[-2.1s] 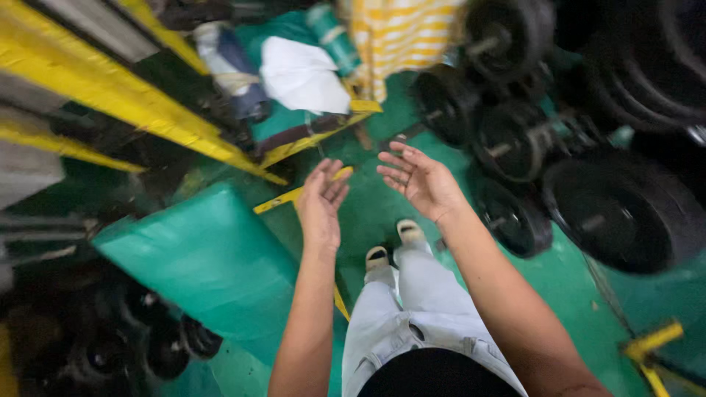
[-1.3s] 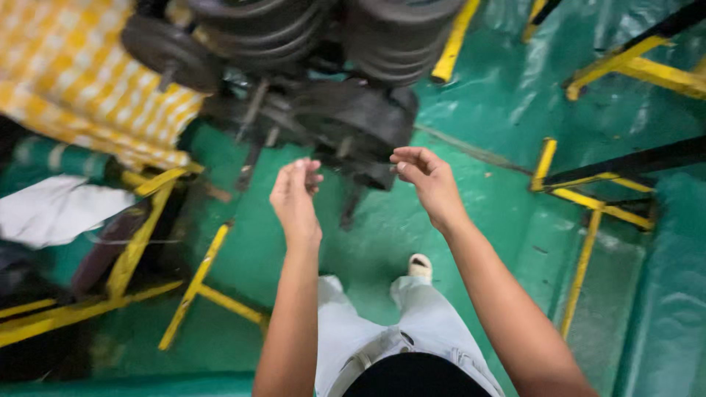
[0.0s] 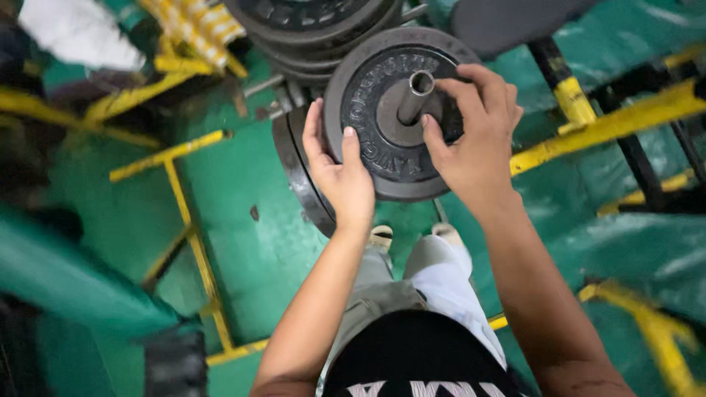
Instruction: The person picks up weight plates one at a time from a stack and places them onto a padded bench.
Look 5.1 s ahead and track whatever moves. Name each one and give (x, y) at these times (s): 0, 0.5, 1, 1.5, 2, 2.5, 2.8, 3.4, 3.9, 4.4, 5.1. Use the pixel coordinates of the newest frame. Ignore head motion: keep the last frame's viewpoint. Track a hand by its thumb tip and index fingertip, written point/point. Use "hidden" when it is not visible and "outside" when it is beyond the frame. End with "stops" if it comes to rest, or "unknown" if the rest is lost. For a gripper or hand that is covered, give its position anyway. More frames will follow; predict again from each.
black Navigator Sports weight plate: (406, 114) (368, 43) outside (353, 19) outside (351, 209) outside outside outside outside outside
left hand: (348, 131)/(317, 103) (302, 47)/(274, 24) (296, 6)/outside (300, 57)/(273, 46) (329, 55)/(294, 37) (341, 349)/(249, 368) outside outside outside outside outside
right hand: (428, 123)/(440, 87) (422, 25)/outside outside outside outside unknown

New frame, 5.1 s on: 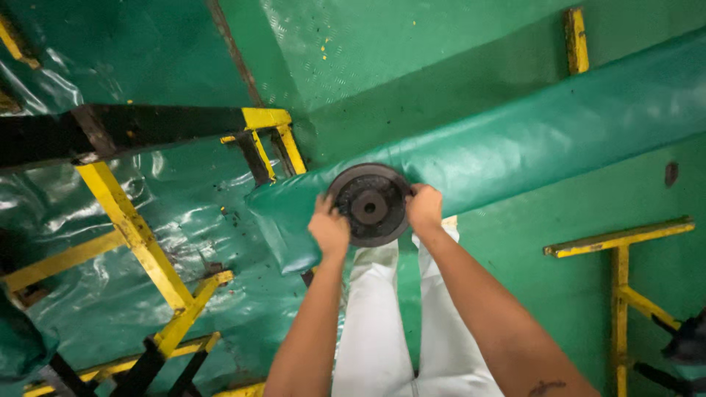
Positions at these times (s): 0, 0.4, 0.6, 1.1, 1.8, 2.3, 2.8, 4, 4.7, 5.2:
black Navigator Sports weight plate: (370, 205) (261, 195) stops
left hand: (338, 210)/(329, 198) (375, 207)/(361, 186) (373, 218)/(364, 195) outside/(562, 386) outside outside outside outside outside outside
right hand: (404, 199)/(410, 189) (429, 205)/(437, 186) (466, 248)/(473, 229) outside outside outside outside outside outside outside

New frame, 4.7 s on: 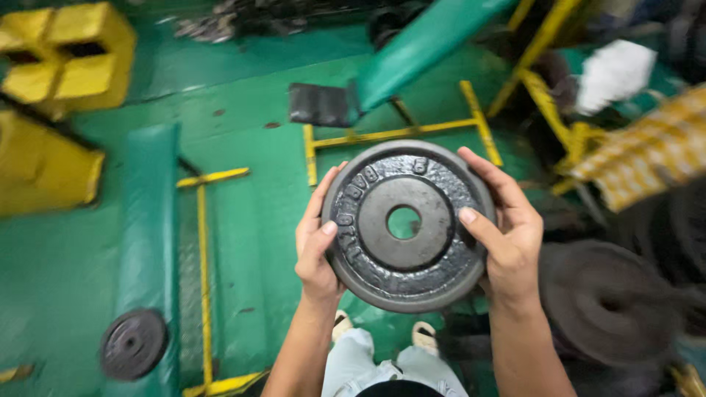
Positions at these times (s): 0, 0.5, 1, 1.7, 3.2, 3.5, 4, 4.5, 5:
small dark grey weight plate: (405, 225) (208, 247) (202, 270) (165, 314) (118, 318) stops
left hand: (330, 227)/(339, 167) (164, 255)/(155, 223) (181, 297)/(186, 291) (163, 338)/(161, 342) (131, 317)/(120, 321) (127, 297)/(115, 294) (177, 235)/(160, 220) (309, 270)/(319, 242) (460, 362)/(478, 349)
right hand: (464, 212)/(472, 156) (250, 215)/(255, 182) (211, 238)/(207, 232) (175, 292)/(181, 285) (169, 264)/(170, 258) (186, 251)/(191, 239) (223, 244)/(250, 220) (350, 311)/(394, 303) outside

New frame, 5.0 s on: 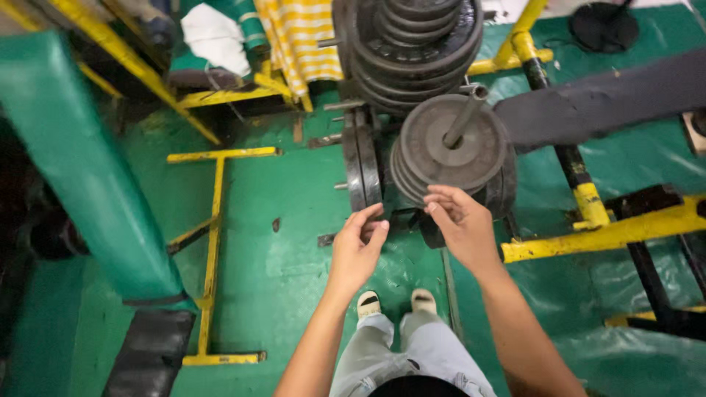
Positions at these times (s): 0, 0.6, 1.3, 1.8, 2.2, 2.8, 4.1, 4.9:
brown York weight plate with grey hub: (453, 141) (435, 186) (431, 165) (415, 162) (349, 294) outside outside outside
left hand: (385, 226)/(380, 207) (407, 162)/(396, 146) (407, 144)/(387, 119) (389, 187)/(336, 135) (308, 360)/(268, 343) outside outside outside
right hand: (434, 206)/(433, 188) (474, 144)/(481, 120) (524, 92)/(474, 88) (508, 83)/(456, 52) (362, 261)/(330, 230) outside outside outside

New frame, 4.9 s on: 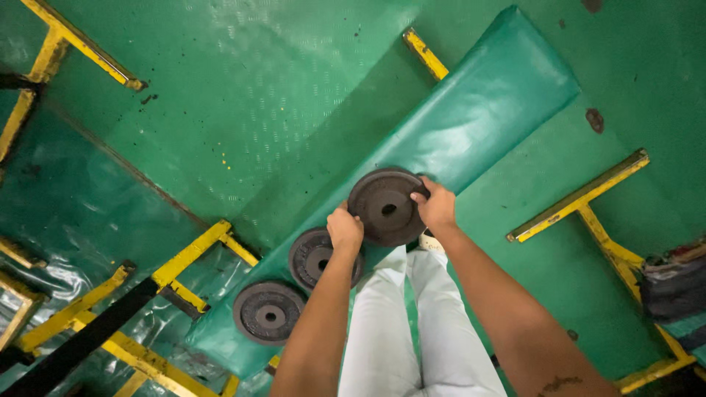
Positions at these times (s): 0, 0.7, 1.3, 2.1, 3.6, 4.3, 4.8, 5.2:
brown York weight plate with grey hub: (388, 207) (384, 223) stops
left hand: (356, 219)/(346, 203) (365, 211)/(337, 185) (450, 266)/(445, 226) outside outside outside outside outside
right hand: (411, 195)/(420, 176) (429, 200)/(435, 184) (523, 367)/(533, 353) outside outside outside outside outside

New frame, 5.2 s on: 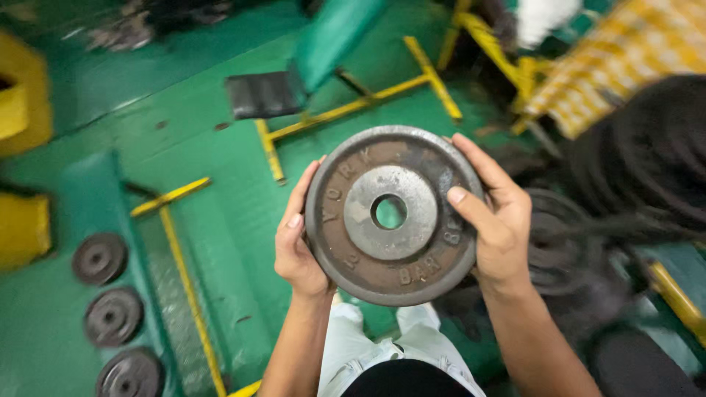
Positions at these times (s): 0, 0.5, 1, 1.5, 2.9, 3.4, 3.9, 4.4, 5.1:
rusty York weight plate with grey hub: (390, 214) (165, 278) (69, 235) (76, 232) (39, 273) (29, 270) (29, 270) (29, 270) hidden
left hand: (294, 218)/(318, 164) (153, 284)/(166, 252) (105, 266)/(103, 258) (118, 266)/(120, 266) (93, 297)/(86, 294) (87, 288)/(85, 288) (81, 286)/(75, 285) (133, 230)/(135, 220) (321, 251)/(334, 236)
right hand: (455, 194)/(457, 142) (250, 228)/(247, 191) (147, 199)/(145, 181) (142, 211)/(148, 206) (122, 255)/(121, 245) (128, 253)/(130, 245) (133, 239)/(136, 231) (172, 230)/(180, 223) (343, 280)/(357, 267)

